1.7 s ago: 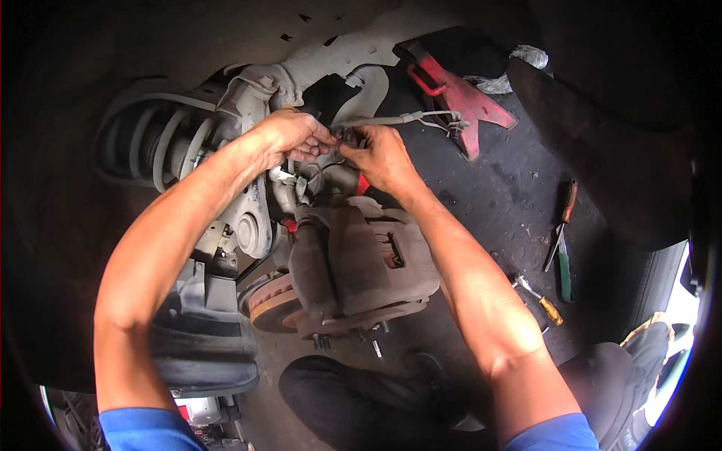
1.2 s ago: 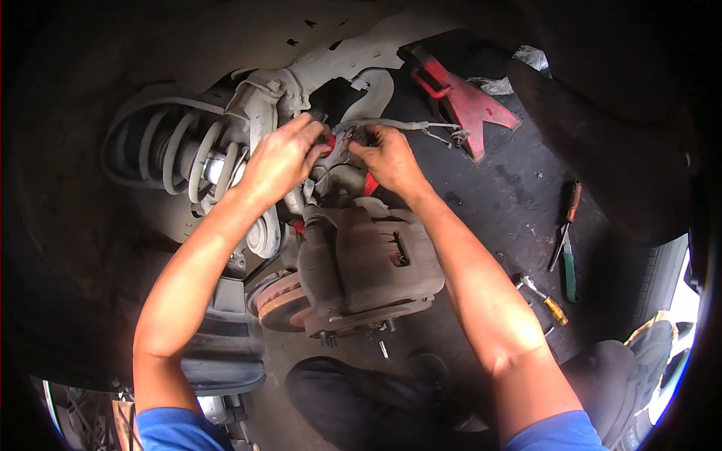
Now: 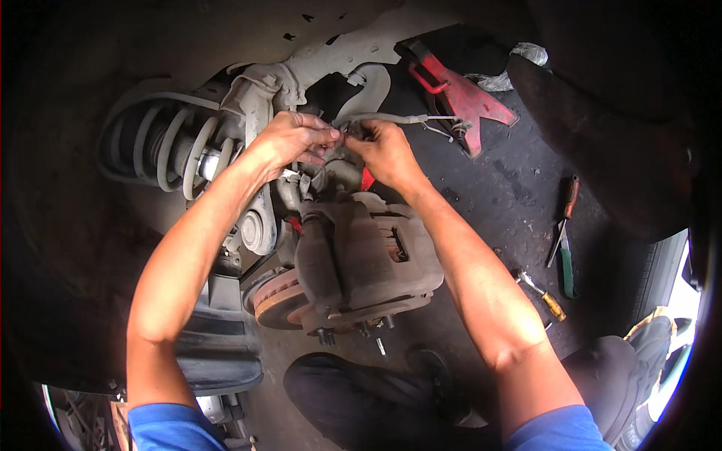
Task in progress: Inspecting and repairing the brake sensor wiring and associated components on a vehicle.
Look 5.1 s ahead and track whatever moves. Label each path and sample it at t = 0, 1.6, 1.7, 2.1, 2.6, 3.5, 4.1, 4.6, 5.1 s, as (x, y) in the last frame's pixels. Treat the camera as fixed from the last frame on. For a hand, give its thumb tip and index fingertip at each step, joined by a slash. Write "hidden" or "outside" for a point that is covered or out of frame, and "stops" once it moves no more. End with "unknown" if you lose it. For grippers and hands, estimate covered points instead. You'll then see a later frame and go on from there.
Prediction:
grey brake sensor cable: (389, 117) (395, 126) (389, 125) (373, 121) (369, 128) (350, 113) (349, 114) (353, 113) (389, 117)
metal cutting pliers: hidden (532, 337) (532, 337) (506, 308) (412, 159) (355, 152) (341, 164) (342, 161) (497, 206)
left hand: (338, 134)/(337, 138) (354, 121)/(352, 121) (353, 122)/(352, 123) (349, 120)/(347, 122) (342, 120)/(344, 121) (344, 121)/(346, 121) stops
right hand: (345, 142)/(352, 135) (517, 347)/(509, 335) (518, 346)/(509, 335) (511, 315)/(516, 303) (424, 174)/(432, 172) (381, 149)/(395, 150) (377, 146)/(395, 145) (372, 143)/(406, 148) (496, 211)/(506, 206)

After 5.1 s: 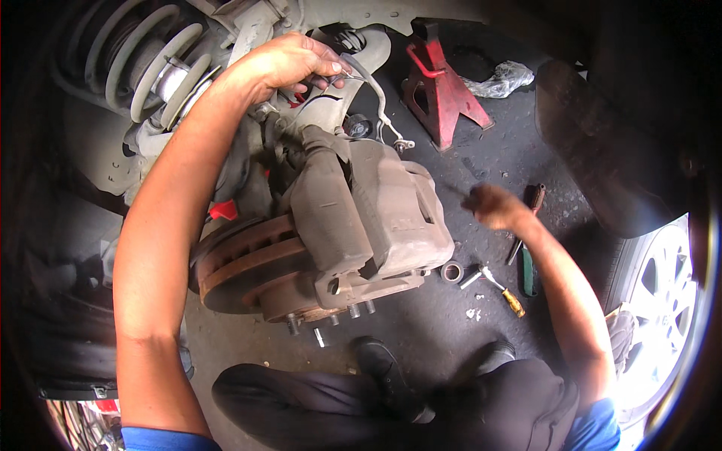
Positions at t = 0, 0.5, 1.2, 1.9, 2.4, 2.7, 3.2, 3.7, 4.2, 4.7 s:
grey brake sensor cable: (375, 86) (364, 100) (348, 76) (358, 115) stops
metal cutting pliers: (460, 196) (465, 249) (465, 249) hidden hidden hidden hidden hidden hidden hidden
left hand: (330, 77)/(329, 81) (329, 77)/(332, 82) (331, 92)/(315, 78) (313, 82)/(313, 69) (311, 79)/(313, 70) (307, 79)/(312, 71) (312, 81)/(315, 71) (315, 88)/(313, 74) stops
right hand: (448, 205)/(456, 203) (355, 91)/(369, 84) (342, 88)/(347, 91) (334, 79)/(335, 92) stops

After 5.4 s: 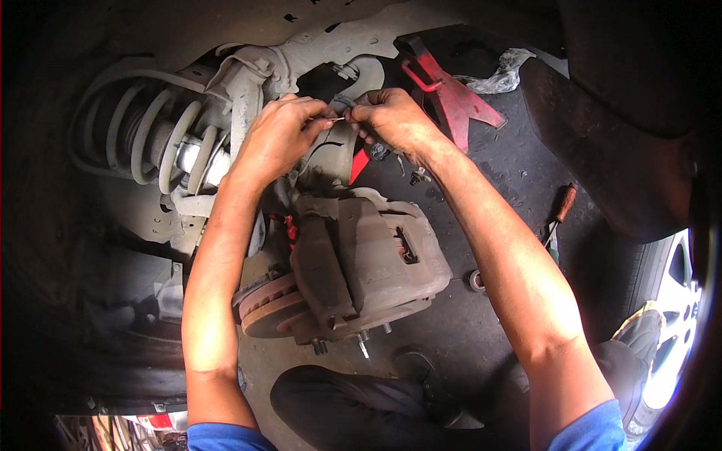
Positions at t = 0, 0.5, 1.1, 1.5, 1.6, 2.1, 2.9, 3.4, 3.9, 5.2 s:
grey brake sensor cable: (379, 147) (379, 147) (376, 140) (351, 108) (346, 110) (350, 116) (358, 139) (355, 140) (365, 139) (381, 166)
left hand: (329, 126)/(326, 115) (329, 123)/(325, 114) (333, 123)/(329, 121) (333, 128)/(336, 123) (337, 129)/(340, 126) (340, 124)/(338, 130) (343, 129)/(342, 129) (343, 128)/(339, 130) (356, 131)/(354, 126) (360, 147)/(373, 133)
right hand: (347, 115)/(349, 124) (345, 111)/(348, 123) (353, 116)/(344, 117) (355, 116)/(350, 114) (354, 117)/(351, 114) (357, 116)/(356, 134) (354, 132)/(356, 131) (353, 131)/(360, 133) (362, 127)/(364, 137) (458, 216)/(460, 194)

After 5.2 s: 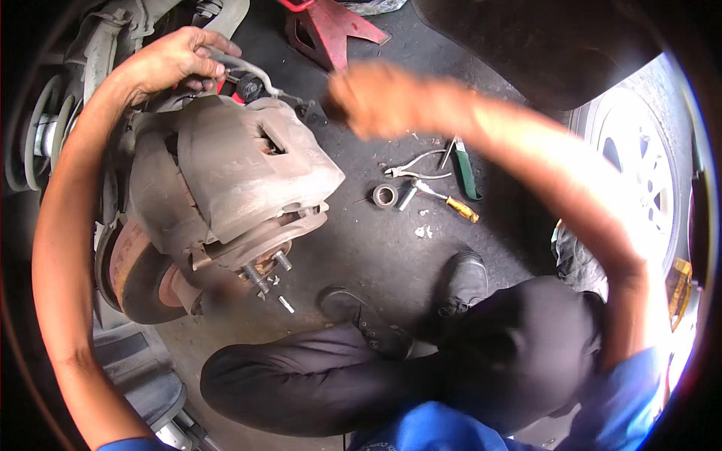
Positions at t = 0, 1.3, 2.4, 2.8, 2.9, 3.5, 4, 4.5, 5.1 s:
grey brake sensor cable: (255, 71) (323, 132) stops
black electrical tape roll: (385, 196) (440, 187) (458, 202) (460, 200) (460, 198) (469, 192) (471, 191) (468, 197) (477, 204)
left hand: (234, 64)/(249, 50) (421, 220)/(416, 198) (452, 193)/(451, 190) (457, 193)/(455, 172) (456, 191)/(455, 171) (462, 189)/(466, 177) (463, 190)/(466, 183) (461, 192)/(461, 186) (469, 203)/(476, 189)
right hand: (357, 121)/(356, 98) (445, 203)/(439, 192) (464, 197)/(466, 190) (467, 189)/(465, 193) (467, 189)/(465, 192) (473, 189)/(472, 187) (476, 192)/(477, 187) (471, 200)/(479, 185) (484, 205)/(492, 203)

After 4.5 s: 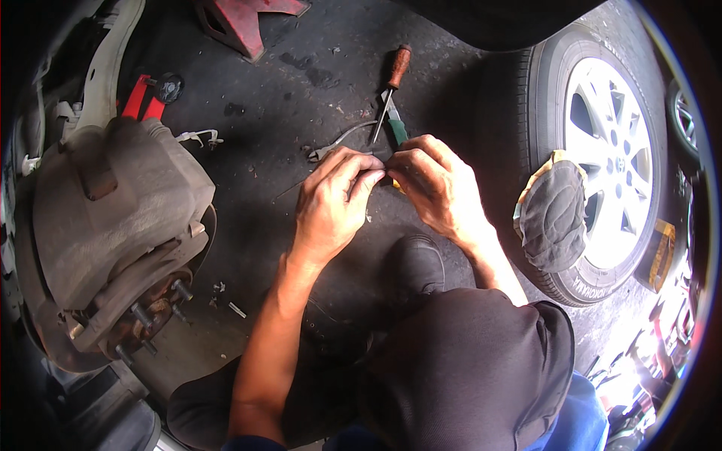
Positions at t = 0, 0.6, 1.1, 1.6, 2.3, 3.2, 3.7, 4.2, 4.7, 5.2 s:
black electrical tape roll: (385, 176) (399, 183) (387, 176) (381, 183) (375, 189) (372, 184) (372, 188) (371, 194) (378, 175) (370, 179)
left hand: (375, 171)/(375, 164) (389, 182)/(394, 165) (378, 186)/(381, 177) (370, 183)/(367, 174) (366, 189)/(363, 179) (360, 185)/(356, 178) (363, 184)/(358, 177) (376, 198)/(377, 166) (377, 183)/(371, 172) (362, 176)/(355, 171)
right hand: (391, 179)/(397, 160) (408, 183)/(419, 178) (401, 187)/(405, 174) (390, 184)/(396, 166) (389, 192)/(393, 174) (386, 191)/(388, 176) (388, 191)/(388, 178) (387, 190)/(384, 174) (393, 186)/(395, 173) (383, 186)/(380, 164)

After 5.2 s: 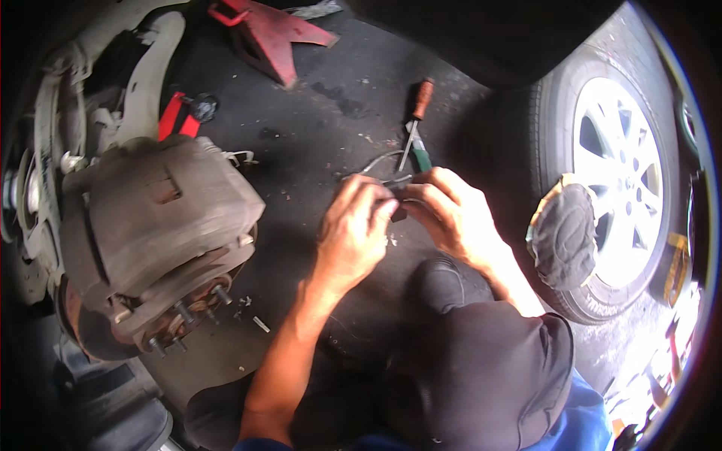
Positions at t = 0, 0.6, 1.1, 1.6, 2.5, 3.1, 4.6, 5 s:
black electrical tape roll: (397, 204) (397, 198) (390, 196) (399, 222) (397, 206) (393, 214) (399, 217) (394, 215)
left hand: (390, 201)/(384, 197) (389, 202)/(385, 196) (399, 207)/(389, 183) (400, 224)/(394, 199) (386, 209)/(381, 204) stops
right hand: (408, 210)/(407, 191) (406, 206)/(409, 189) (407, 209)/(402, 191) (411, 217)/(418, 204) (404, 211)/(404, 192) (404, 211)/(408, 195) (406, 216)/(410, 202) (407, 211)/(411, 196)

